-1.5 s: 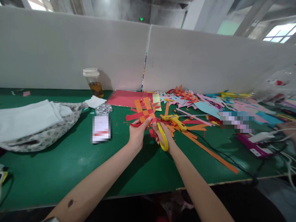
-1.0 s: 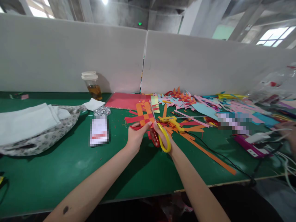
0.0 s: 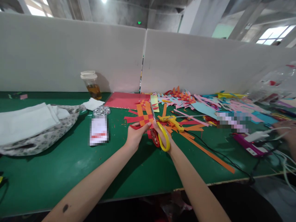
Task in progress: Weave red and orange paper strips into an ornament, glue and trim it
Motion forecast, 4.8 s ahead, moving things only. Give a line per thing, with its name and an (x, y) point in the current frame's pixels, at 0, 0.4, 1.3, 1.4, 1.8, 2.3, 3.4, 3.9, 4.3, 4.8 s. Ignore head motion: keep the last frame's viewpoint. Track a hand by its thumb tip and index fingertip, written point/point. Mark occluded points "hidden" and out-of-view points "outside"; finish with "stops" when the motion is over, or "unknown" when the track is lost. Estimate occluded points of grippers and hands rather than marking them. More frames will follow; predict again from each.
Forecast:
scissors with yellow and red handles: (157, 126) (157, 125) (157, 125) (159, 124) (159, 124) (167, 122) (170, 122) (171, 121) (170, 121) (173, 120)
red and orange woven paper ornament: (145, 118) (145, 118) (146, 120) (148, 121) (149, 122) (152, 125) (146, 122) (143, 121) (142, 123) (149, 120)
left hand: (151, 123)/(149, 123) (151, 123)/(149, 122) (153, 125)/(151, 124) (154, 125)/(151, 124) (154, 126)/(152, 126) (156, 129)/(153, 129) (148, 122)/(147, 122) (150, 125)/(147, 124) (152, 129)/(149, 127) (139, 122)/(141, 115)
right hand: (152, 121)/(155, 133) (152, 121)/(155, 133) (153, 121)/(155, 130) (154, 121)/(155, 130) (157, 119)/(156, 129) (164, 117)/(162, 126) (154, 123)/(162, 122) (157, 121)/(166, 122) (157, 121)/(166, 120) (163, 117)/(166, 121)

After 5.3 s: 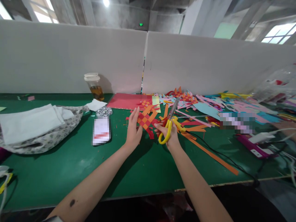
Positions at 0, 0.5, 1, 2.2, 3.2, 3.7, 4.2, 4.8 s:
scissors with yellow and red handles: (169, 122) (169, 123) (163, 126) (171, 123) (176, 124) (179, 125) (174, 123) (163, 125)
red and orange woven paper ornament: (147, 120) (146, 125) (139, 124) (139, 125) (157, 125) (154, 119) (150, 127) (145, 122)
left hand: (143, 123)/(140, 109) (150, 124)/(148, 125) (143, 120)/(135, 108) (142, 128)/(141, 123) (150, 132)/(157, 129) (149, 125)/(146, 116) (153, 129)/(151, 125) (149, 123)/(146, 119)
right hand: (155, 123)/(163, 123) (156, 126)/(166, 122) (159, 124)/(156, 134) (174, 119)/(164, 129) (160, 123)/(165, 122) (162, 123)/(166, 121) (157, 125)/(162, 123) (151, 130)/(160, 125)

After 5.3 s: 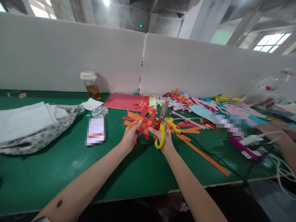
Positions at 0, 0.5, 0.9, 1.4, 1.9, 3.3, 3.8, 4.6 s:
scissors with yellow and red handles: (162, 125) (165, 123) (159, 125) (162, 124) (157, 128) (160, 137) stops
red and orange woven paper ornament: (145, 125) (149, 128) (146, 132) (148, 129) (145, 136) (149, 137) stops
left hand: (142, 121)/(141, 121) (142, 121)/(143, 119) (139, 119)/(138, 120) (143, 125)/(140, 122) (146, 131)/(143, 128) (148, 132)/(144, 131) stops
right hand: (149, 127)/(158, 125) (153, 127)/(160, 122) (149, 131)/(156, 127) (151, 128)/(160, 126) (146, 132)/(155, 128) (158, 140)/(164, 133) (159, 142)/(165, 134) (159, 143)/(165, 136)

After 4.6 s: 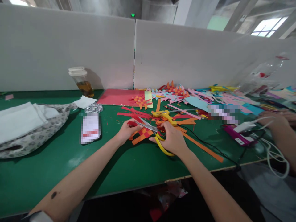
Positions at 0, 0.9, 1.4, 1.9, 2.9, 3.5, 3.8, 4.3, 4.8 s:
right hand: (155, 136)/(161, 129) (152, 136)/(162, 131) (154, 136)/(163, 132) (156, 138)/(164, 135) (155, 138)/(163, 134) (154, 138)/(163, 135) (154, 138)/(163, 134) (153, 138)/(163, 136) (155, 133)/(165, 133)

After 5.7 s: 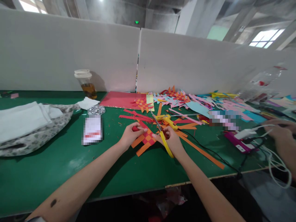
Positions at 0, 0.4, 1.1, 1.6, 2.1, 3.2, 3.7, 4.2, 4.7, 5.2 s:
scissors with yellow and red handles: (161, 131) (158, 134) (158, 135) (158, 135) (158, 136) stops
left hand: (147, 129)/(140, 129) (145, 127)/(137, 126) (147, 130)/(142, 128) (148, 131)/(143, 129) (148, 132)/(144, 129) (148, 130)/(143, 129) (148, 131)/(144, 129) (148, 130)/(145, 128) (150, 133)/(147, 129) (150, 134)/(146, 130)
right hand: (155, 136)/(163, 134) (155, 139)/(163, 133) (156, 141)/(162, 134) (157, 141)/(162, 134) (156, 141)/(162, 136) stops

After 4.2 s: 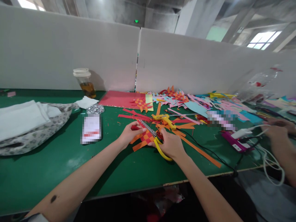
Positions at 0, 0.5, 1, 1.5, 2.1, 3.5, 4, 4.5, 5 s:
scissors with yellow and red handles: (156, 136) (156, 136) (156, 137) (159, 133) (166, 127) (172, 128) (169, 128) (160, 131) (157, 133)
red and orange woven paper ornament: (146, 137) (147, 139) (147, 139) (148, 144) (152, 134) (156, 132) (152, 137) (147, 131) (146, 131)
left hand: (146, 129)/(144, 128) (149, 133)/(146, 128) (149, 133)/(145, 129) (150, 137)/(144, 133) (141, 121)/(145, 125) (153, 140)/(160, 139) (148, 129)/(146, 129) (143, 124)/(142, 125) (142, 123)/(140, 125)
right hand: (151, 140)/(161, 136) (152, 141)/(161, 137) (152, 141)/(161, 137) (155, 137)/(164, 136) (157, 135)/(165, 130) (159, 133)/(168, 127) (159, 132)/(168, 129) (156, 135)/(164, 131) (155, 137)/(163, 132)

